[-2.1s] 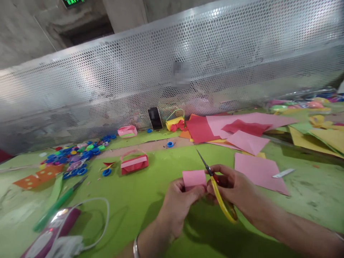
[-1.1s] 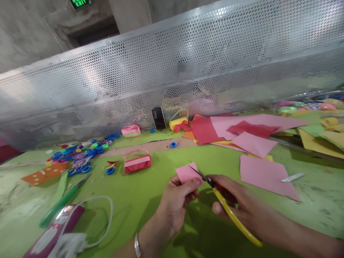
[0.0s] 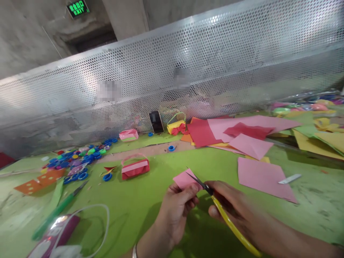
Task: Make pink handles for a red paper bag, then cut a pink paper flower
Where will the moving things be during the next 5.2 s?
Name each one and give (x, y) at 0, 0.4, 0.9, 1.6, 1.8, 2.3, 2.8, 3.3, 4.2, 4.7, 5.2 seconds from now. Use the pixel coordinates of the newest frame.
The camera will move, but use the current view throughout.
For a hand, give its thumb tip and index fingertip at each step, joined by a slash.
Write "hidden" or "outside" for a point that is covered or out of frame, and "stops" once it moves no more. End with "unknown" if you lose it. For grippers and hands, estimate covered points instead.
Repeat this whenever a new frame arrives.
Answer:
yellow and red scissors: (214, 199) (216, 200) (217, 201) (219, 201) (219, 201) (219, 200) (222, 199) (224, 198) (224, 195) (226, 196) (225, 198)
folded pink paper flower: (185, 179) (185, 179) (186, 180) (185, 181) (185, 182) (186, 182) (186, 181) (187, 181) (188, 184) (188, 183) (190, 186)
left hand: (202, 186)/(196, 184) (201, 185)/(197, 184) (203, 186)/(199, 185) (204, 187)/(200, 187) (204, 188)/(200, 187) (204, 187)/(200, 187) (204, 187)/(201, 187) (204, 187)/(202, 187) (207, 188)/(204, 184) (209, 190)/(206, 193) (210, 192)/(208, 196)
right hand: (210, 206)/(207, 206) (208, 208)/(208, 208) (208, 207)/(210, 207) (211, 207)/(209, 204) (213, 206)/(207, 201) (215, 205)/(209, 205) (214, 205)/(209, 197) (218, 202)/(210, 193) (220, 199)/(209, 191) (222, 200)/(212, 194) (219, 201)/(210, 191)

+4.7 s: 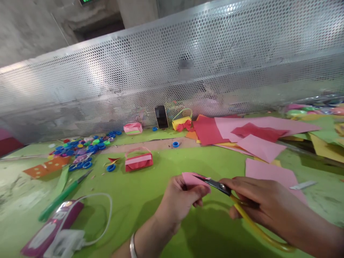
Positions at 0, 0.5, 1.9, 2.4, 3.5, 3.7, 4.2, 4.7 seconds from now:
yellow and red scissors: (232, 196) (232, 198) hidden (251, 177) (240, 182) (236, 184) (228, 196) (226, 201)
folded pink paper flower: (194, 180) (196, 183) (213, 203) (225, 199) (210, 184) (206, 186) (188, 176) (191, 178)
left hand: (216, 189)/(212, 191) (217, 191)/(215, 195) (222, 218)/(228, 221) (218, 185)/(225, 199) (220, 200)/(215, 191) (217, 198)/(215, 196) (196, 180)/(195, 180) (207, 183)/(201, 181)

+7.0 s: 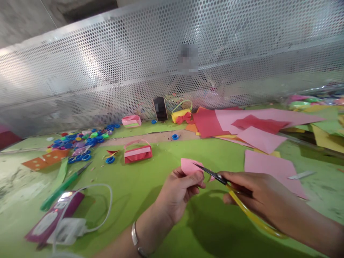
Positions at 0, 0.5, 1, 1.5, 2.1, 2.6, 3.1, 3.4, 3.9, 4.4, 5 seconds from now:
yellow and red scissors: (229, 187) (227, 190) (228, 189) (230, 188) (232, 187) (231, 188) (242, 177) (237, 179) (238, 176) (233, 181) (231, 186)
folded pink paper flower: (192, 168) (193, 170) (197, 174) (199, 176) (199, 176) (199, 179) (209, 188) (220, 203) (213, 178) (211, 181) (198, 173)
left hand: (209, 174)/(203, 171) (211, 178)/(206, 174) (217, 185)/(210, 185) (219, 187)/(210, 188) (219, 188)/(211, 189) (218, 189)/(210, 190) (223, 208)/(219, 206) (225, 219)/(224, 216) (207, 171)/(207, 174) (219, 180)/(215, 183) (215, 177)/(210, 176)
right hand: (221, 192)/(222, 195) (219, 194)/(218, 196) (221, 194)/(214, 182) (228, 188)/(221, 174) (230, 190)/(223, 175) (229, 192)/(222, 177) (223, 182)/(223, 177) (219, 189)/(222, 180) (221, 180)/(221, 175) (216, 190)/(217, 182) (221, 206)/(214, 180)

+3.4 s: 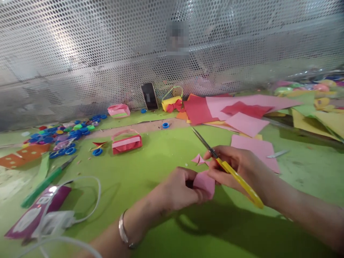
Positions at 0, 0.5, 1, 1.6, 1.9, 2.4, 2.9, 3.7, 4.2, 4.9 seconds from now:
yellow and red scissors: (220, 162) (223, 158) (218, 163) (215, 168) (217, 168) (217, 169) (215, 169) (218, 167) (218, 167) (216, 169)
folded pink paper flower: (204, 184) (199, 163) (197, 166) (184, 159) (184, 159) (184, 159) (184, 159) (188, 158) (191, 160) (194, 163)
left hand: (209, 198)/(208, 196) (193, 156)/(194, 159) (204, 164)/(200, 167) (200, 162)/(196, 160) (199, 161)/(196, 160) (200, 161)/(196, 160) (198, 160)/(196, 161) (192, 154)/(196, 163) (194, 155)/(200, 164) (195, 154)/(195, 161)
right hand: (204, 172)/(207, 164) (206, 164)/(206, 159) (201, 174)/(202, 166) (206, 187)/(201, 164) (206, 187)/(202, 164) (206, 186)/(201, 165) (205, 184)/(203, 170) (207, 177)/(211, 172) (208, 180)/(206, 163) (206, 182)/(204, 164)

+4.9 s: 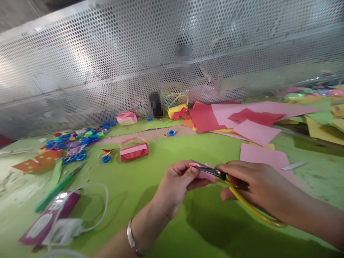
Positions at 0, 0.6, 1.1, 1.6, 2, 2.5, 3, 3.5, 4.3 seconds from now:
yellow and red scissors: (228, 182) (228, 182) (268, 130) (304, 151) stops
folded pink paper flower: (203, 173) (203, 173) (183, 159) (184, 156) (187, 159) (200, 167) (208, 176) (207, 180) (210, 183)
pink paper scraps: hidden hidden (208, 168) (207, 167) (228, 188) stops
left hand: (204, 165)/(204, 171) (203, 165)/(207, 174) (179, 158)/(183, 154) (180, 162)/(178, 147) (181, 166)/(180, 149) (195, 174)/(196, 161) (205, 183)/(204, 165) (196, 193)/(209, 182) (209, 184)/(210, 185)
right hand: (216, 194)/(213, 174) (217, 193)/(220, 181) (259, 140)/(262, 138) (230, 173)/(199, 169) (225, 171)/(221, 180) (220, 165)/(209, 159) (220, 167)/(220, 175) (221, 171)/(222, 178) (222, 171)/(219, 167)

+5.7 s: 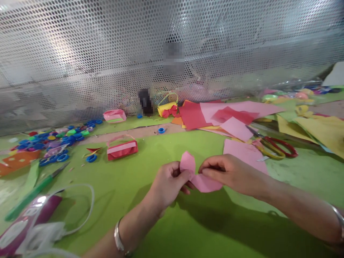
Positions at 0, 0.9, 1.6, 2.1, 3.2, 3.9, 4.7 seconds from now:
folded pink paper flower: (196, 177) (193, 169) (195, 165) (192, 171) (193, 177) (189, 167) (187, 170)
left hand: (194, 172)/(194, 176) (194, 176)/(194, 175) (175, 152)/(189, 165) (192, 171)/(189, 168) (193, 175)/(194, 171) (185, 165)/(186, 163) (188, 167)/(181, 160)
right hand: (202, 172)/(200, 177) (202, 166)/(200, 159) (201, 166)/(200, 157) (202, 179)/(195, 159) (205, 172)/(201, 177) (210, 165)/(199, 171) (199, 176)/(198, 171)

